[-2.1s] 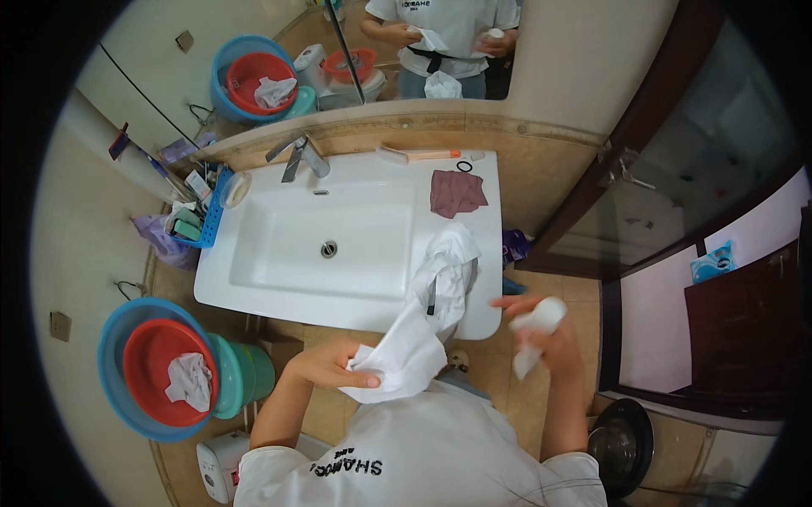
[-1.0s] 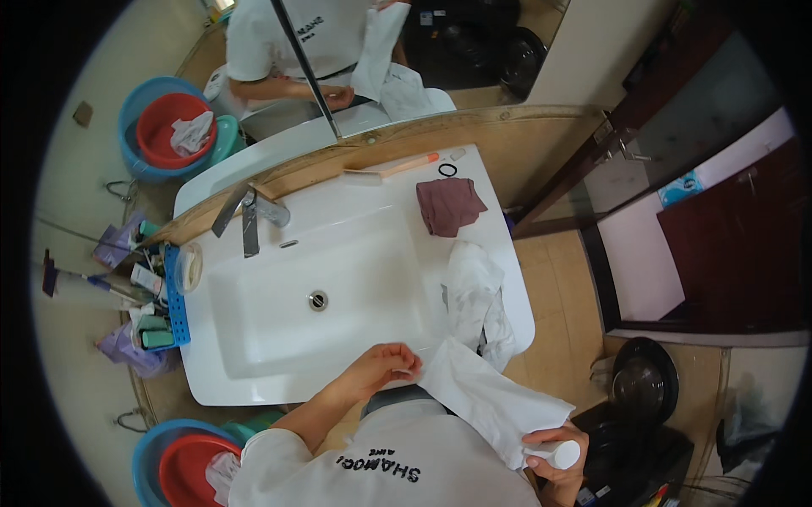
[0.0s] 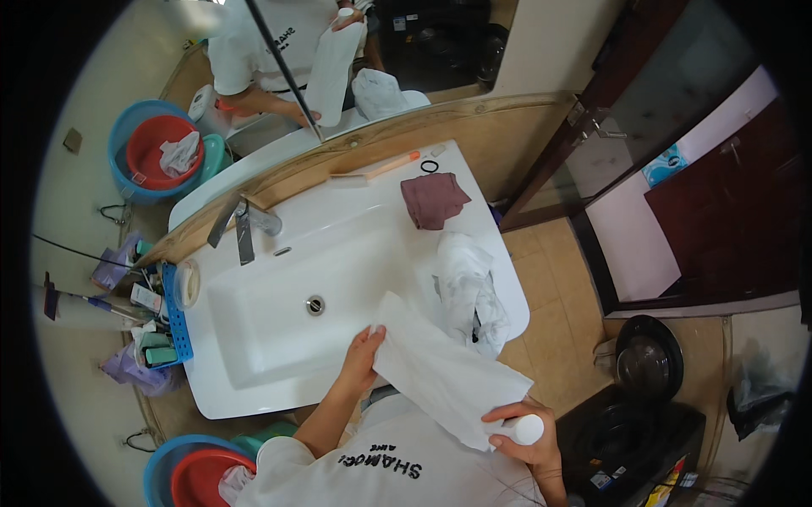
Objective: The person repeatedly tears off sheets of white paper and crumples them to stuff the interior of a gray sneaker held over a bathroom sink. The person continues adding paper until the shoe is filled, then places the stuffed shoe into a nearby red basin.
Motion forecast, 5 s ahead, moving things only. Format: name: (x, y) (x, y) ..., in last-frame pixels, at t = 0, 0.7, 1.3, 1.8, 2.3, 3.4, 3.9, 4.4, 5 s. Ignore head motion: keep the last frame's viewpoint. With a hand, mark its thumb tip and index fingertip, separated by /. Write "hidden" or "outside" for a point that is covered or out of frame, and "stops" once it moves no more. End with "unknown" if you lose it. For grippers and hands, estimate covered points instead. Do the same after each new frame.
white toilet paper roll: (520, 430) (520, 403) (508, 394) (494, 364) (488, 365) (484, 359) (485, 361) (486, 359) (508, 327)
long white paper sheet: (444, 374) (485, 333) (483, 333) (469, 285) (468, 280) (467, 272) (467, 271) (464, 270) (472, 277)
left hand: (384, 328)/(395, 324) (456, 263)/(450, 259) (480, 315)/(493, 296) (467, 334)/(492, 295) (462, 324)/(489, 290) (456, 318)/(484, 288) (465, 308)/(480, 286) (457, 306)/(486, 279) (460, 316)/(477, 274)
right hand: (491, 443)/(489, 420) (499, 398)/(505, 389) (484, 395)/(492, 380) (476, 372)/(487, 345) (478, 373)/(486, 348) (484, 368)/(483, 346) (482, 370)/(479, 341) (484, 371)/(477, 339) (496, 335)/(501, 304)

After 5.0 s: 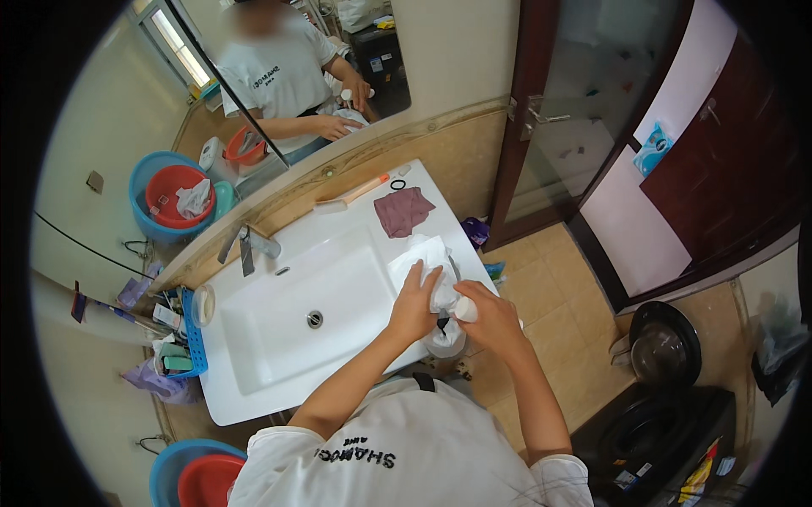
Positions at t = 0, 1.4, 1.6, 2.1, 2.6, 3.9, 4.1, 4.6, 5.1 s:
white toilet paper roll: (469, 311) (461, 300) (460, 301) (509, 300) (464, 321) (570, 343) (557, 370) (458, 371) (446, 379)
white paper sheet: hidden hidden hidden hidden (444, 302) (329, 311) (375, 329) (420, 342) (429, 333)
left hand: (431, 310)/(439, 268) (439, 314)/(451, 279) (439, 313)/(448, 280) (435, 311)/(451, 276) (450, 316)/(451, 308) (323, 303)/(330, 318) (351, 310)/(373, 316) (403, 320)/(400, 326) (426, 365)/(431, 346)
right hand: (459, 320)/(460, 289) (453, 310)/(452, 284) (451, 313)/(451, 285) (504, 268)/(501, 268) (466, 284)/(460, 281) (562, 335)/(571, 322) (552, 390)/(535, 365) (446, 386)/(440, 365) (440, 388)/(442, 361)

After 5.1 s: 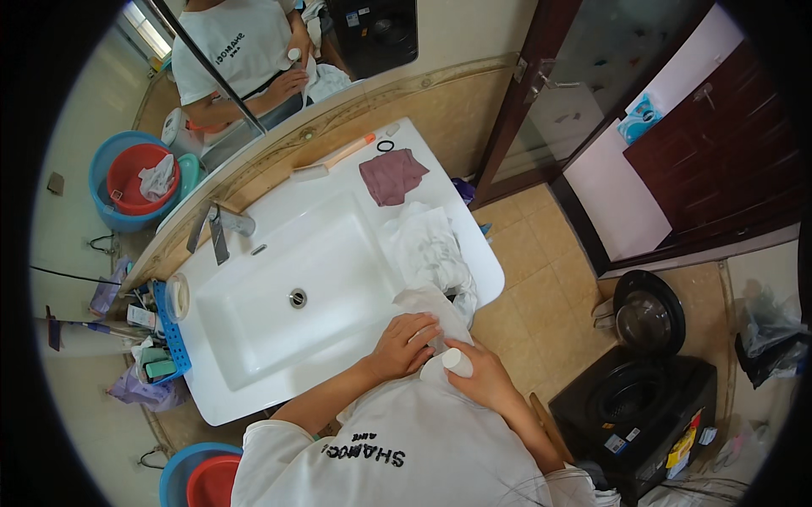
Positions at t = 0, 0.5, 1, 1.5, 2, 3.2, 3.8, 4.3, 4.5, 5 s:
white toilet paper roll: (455, 363) (464, 359) (466, 361) (467, 357) (480, 345) (476, 337) (490, 338) (500, 330) (504, 329) (524, 324)
white paper sheet: (433, 313) (437, 313) (442, 308) (456, 313) (454, 318) (452, 306) (452, 314) (456, 304) (453, 308) (445, 291)
left hand: (430, 347)/(437, 328) (431, 343)/(436, 324) (435, 339)/(443, 316) (453, 334)/(448, 314) (450, 335)/(449, 321) (451, 330)/(444, 310) (430, 321)/(440, 315) (461, 319)/(448, 313) (451, 327)/(438, 324) (424, 313)/(419, 312)
right hand: (450, 372)/(449, 343) (456, 368)/(454, 339) (452, 369)/(451, 341) (462, 361)/(463, 336) (470, 346)/(471, 316) (474, 339)/(468, 321) (483, 340)/(476, 323) (492, 337)/(485, 319) (495, 336)/(489, 318) (502, 327)/(500, 297)

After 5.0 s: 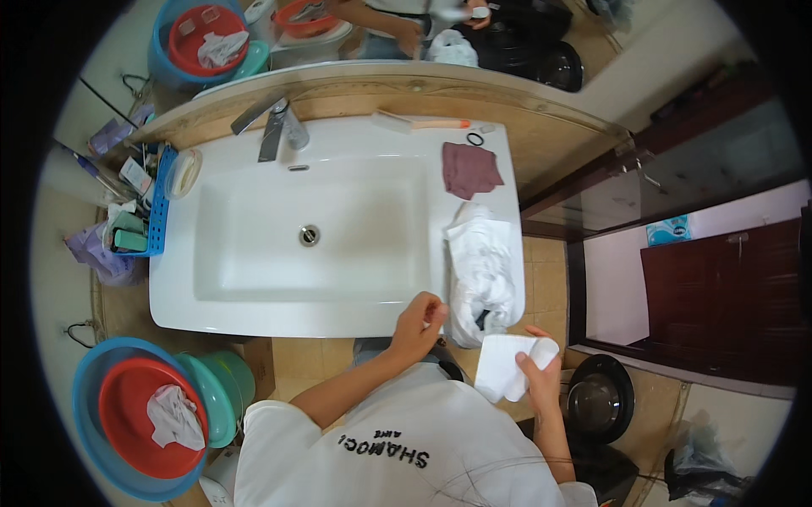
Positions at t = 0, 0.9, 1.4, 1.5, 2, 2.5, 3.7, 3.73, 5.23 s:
white toilet paper roll: (535, 363) (553, 340) (619, 335) (620, 353) (556, 350) (544, 309) (535, 354) (531, 352) (530, 314)
paper-covered gray sneaker: (481, 276) (481, 276) (481, 276) (481, 276) (481, 276) (481, 276) (481, 276) (481, 276) (463, 262)
long white paper sheet: (480, 251) (480, 251) (480, 251) (480, 251) (480, 251) (480, 251) (480, 251) (480, 251) (467, 238)
short white paper sheet: (499, 364) (478, 345) (464, 348) (483, 353) (494, 325) (498, 307) (495, 302) (496, 303) (466, 288)
left hand: (449, 312)/(442, 308) (436, 337)/(432, 341) (432, 319)/(439, 329) (449, 316)/(461, 324) (469, 319)/(467, 316) (482, 332)/(485, 327) (489, 332)/(493, 312) (489, 332)/(493, 311) (468, 325)/(479, 285)
right hand: (516, 357)/(523, 330) (525, 336)/(528, 319) (603, 328)/(604, 312) (601, 346)/(593, 319) (521, 358)/(517, 336) (517, 318)/(512, 301) (509, 368)/(492, 337) (505, 368)/(488, 339) (517, 309)/(497, 283)

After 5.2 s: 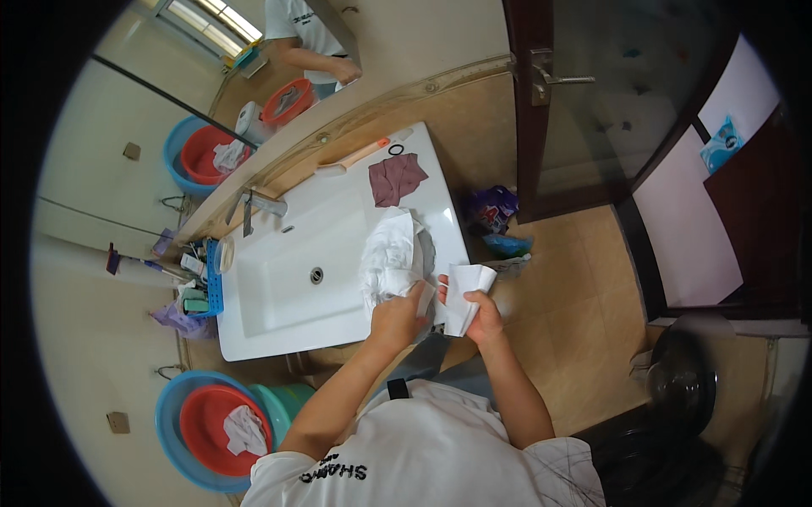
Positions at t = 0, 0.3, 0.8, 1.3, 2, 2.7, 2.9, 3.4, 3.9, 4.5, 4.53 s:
white toilet paper roll: (472, 298) (482, 297) (478, 258) (429, 162) (420, 189) (412, 183) stops
short white paper sheet: (406, 286) (411, 288) (412, 287) (413, 293) (407, 294) (390, 293) (396, 295) (400, 294) (396, 293) (406, 293) (407, 292)
left hand: (421, 322)/(420, 281) (419, 326)/(422, 295) (424, 319)/(427, 306) (423, 323)/(434, 302) (423, 308)/(403, 306) (400, 299)/(387, 305) (372, 298)/(390, 298) (379, 282)/(391, 282) (378, 268)/(393, 275) (386, 274)/(391, 274) (386, 274)/(392, 274)
right hand: (465, 296)/(448, 274) (478, 295)/(462, 275) (471, 253)/(467, 246) (424, 180)/(429, 168) (438, 208)/(434, 183) (394, 288)/(376, 270) (393, 286)/(376, 268) (391, 287)/(377, 265) (389, 281)/(376, 266) (390, 267)/(377, 255) (391, 266)/(377, 255)

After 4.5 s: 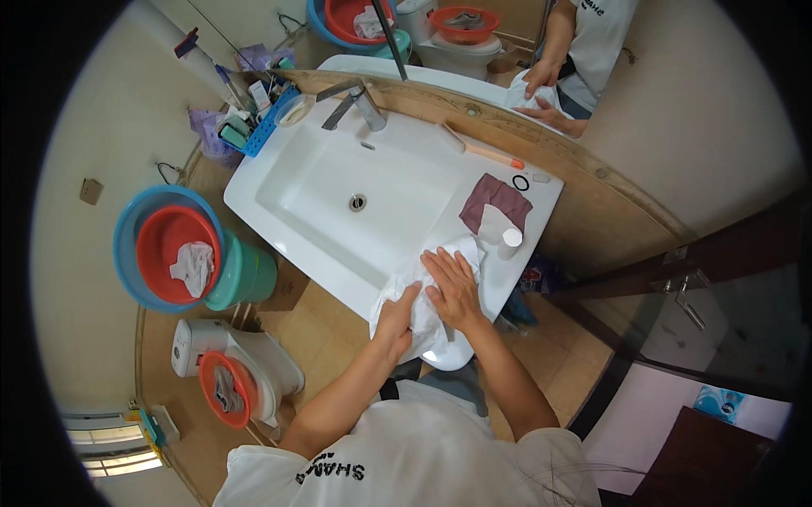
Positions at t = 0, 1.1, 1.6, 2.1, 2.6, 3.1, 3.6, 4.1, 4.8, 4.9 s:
long white paper sheet: (457, 257) (449, 258) (450, 260) (453, 261) (440, 268) (441, 271) (442, 269) (439, 270) (445, 262) (447, 262)
short white paper sheet: (420, 314) (422, 311) (414, 306) (415, 307) (407, 311) (409, 306) (410, 304) (406, 305) (408, 319) (411, 320)
left hand: (418, 286)/(421, 283) (416, 282)/(422, 280) (410, 278)/(421, 280) (398, 278)/(420, 282) (399, 350)/(394, 331) (417, 354)/(409, 338) (417, 354)/(407, 347) (416, 354)/(403, 340) (410, 311)/(403, 288) (408, 307)/(404, 295)
right hand: (428, 287)/(425, 263) (441, 283)/(444, 260) (421, 302)/(421, 277) (425, 300)/(429, 276) (439, 312)/(434, 297) (429, 336)/(418, 326) (429, 337)/(431, 336) (432, 334)/(433, 334) (416, 311)/(394, 272) (417, 304)/(398, 270)

